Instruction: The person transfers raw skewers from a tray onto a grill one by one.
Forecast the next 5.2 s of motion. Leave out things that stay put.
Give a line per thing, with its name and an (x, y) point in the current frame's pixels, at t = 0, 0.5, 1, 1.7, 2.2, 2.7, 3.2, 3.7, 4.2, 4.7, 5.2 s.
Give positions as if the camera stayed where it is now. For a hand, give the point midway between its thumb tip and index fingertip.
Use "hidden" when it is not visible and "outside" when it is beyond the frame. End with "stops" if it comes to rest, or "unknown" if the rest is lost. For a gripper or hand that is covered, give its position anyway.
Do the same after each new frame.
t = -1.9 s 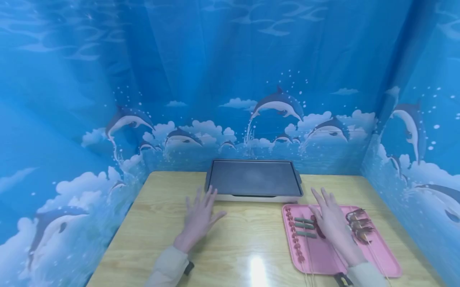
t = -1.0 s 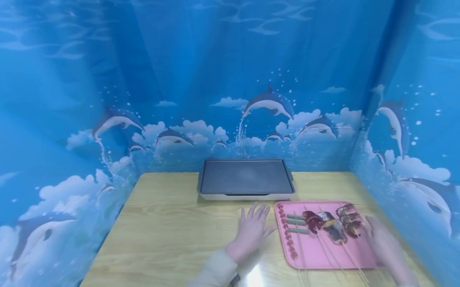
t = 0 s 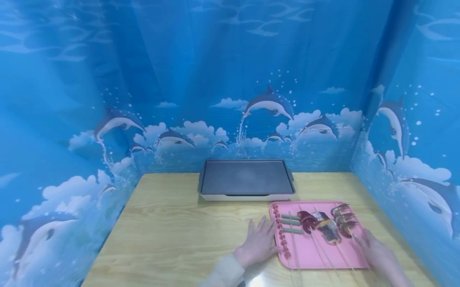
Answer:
pink tray: (320, 234) (309, 233) (300, 233) (288, 233) (279, 232) (269, 232) (260, 232) (252, 232) stops
thin red meat skewer: (282, 234) (282, 234) (282, 234) (282, 234) (282, 234) (282, 234) (282, 234) (282, 234) (282, 234) (282, 234) (212, 233)
left hand: (280, 235) (269, 234) (261, 232) (245, 231) (236, 232) (225, 233) (216, 233) (208, 232) (208, 232) (205, 232) (208, 266)
right hand: (361, 231) (351, 230) (343, 230) (329, 230) (320, 231) (309, 232) (301, 233) (292, 233) stops

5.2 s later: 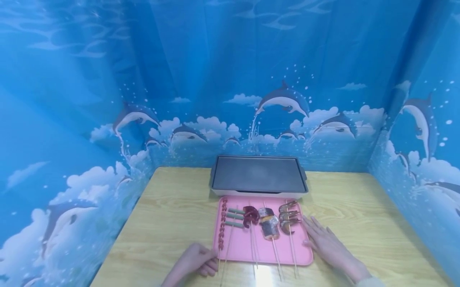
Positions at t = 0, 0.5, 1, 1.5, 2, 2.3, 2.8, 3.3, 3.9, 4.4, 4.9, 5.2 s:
thin red meat skewer: (222, 227) (221, 228) (219, 221) (217, 191) (219, 174) stops
green pepper skewer: (235, 217) (235, 217) (235, 217) (235, 217) (235, 217) (235, 217) (235, 217) (235, 217) (235, 217) (234, 218) (233, 207) (232, 193)
left hand: (217, 259) (217, 259) (209, 261) (211, 222) (215, 199) (216, 196) (213, 194) (211, 212) (225, 243) (229, 248) (227, 241) (228, 225)

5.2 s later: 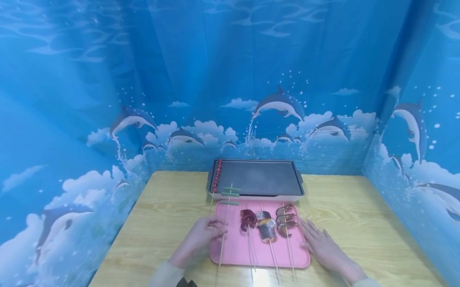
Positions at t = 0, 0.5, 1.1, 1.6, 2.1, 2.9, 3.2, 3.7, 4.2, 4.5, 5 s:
green pepper skewer: (230, 195) (233, 174) (231, 168) stops
dark red octopus skewer: (248, 219) (248, 219) (248, 219) (248, 219) (248, 219) (248, 219) (248, 219) (248, 220) (249, 218) (250, 210) (249, 186)
left hand: (226, 228) (230, 202) (229, 191) (229, 189) (227, 188) (240, 222) (249, 240) (255, 254) (253, 254) (252, 249) (250, 220)

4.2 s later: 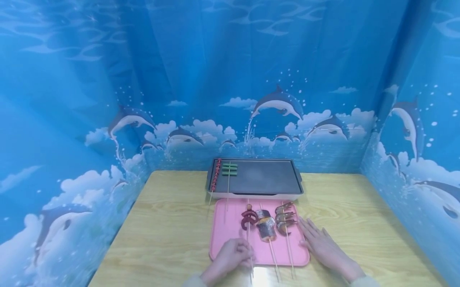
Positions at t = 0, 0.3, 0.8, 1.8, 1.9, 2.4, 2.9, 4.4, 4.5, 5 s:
dark red octopus skewer: (249, 217) (249, 209) (248, 185) (245, 171) (245, 170) (245, 169) (251, 168) stops
left hand: (253, 253) (252, 247) (250, 219) (245, 192) (244, 190) (243, 192) (238, 185) (274, 252) (274, 252) (277, 250)

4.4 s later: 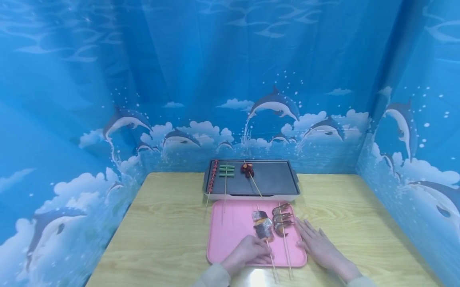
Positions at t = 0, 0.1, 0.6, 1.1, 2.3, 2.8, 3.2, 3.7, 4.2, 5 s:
silver fish skewer: (262, 226) (262, 226) (268, 224) (281, 211) (268, 170) (261, 174) stops
left hand: (271, 253) (271, 253) (275, 251) (285, 238) (277, 187) (267, 190) (265, 188) (256, 173) (234, 195) (215, 223)

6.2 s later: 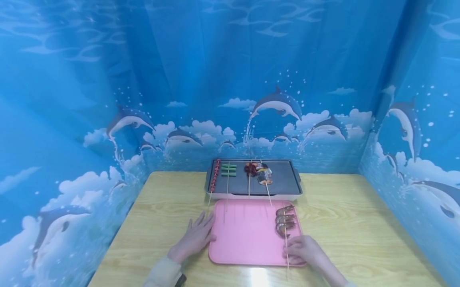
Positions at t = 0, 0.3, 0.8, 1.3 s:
shrimp skewer: (285, 221) (290, 218) (294, 194) (288, 174)
right hand: (284, 251) (291, 250) (296, 225) (290, 199)

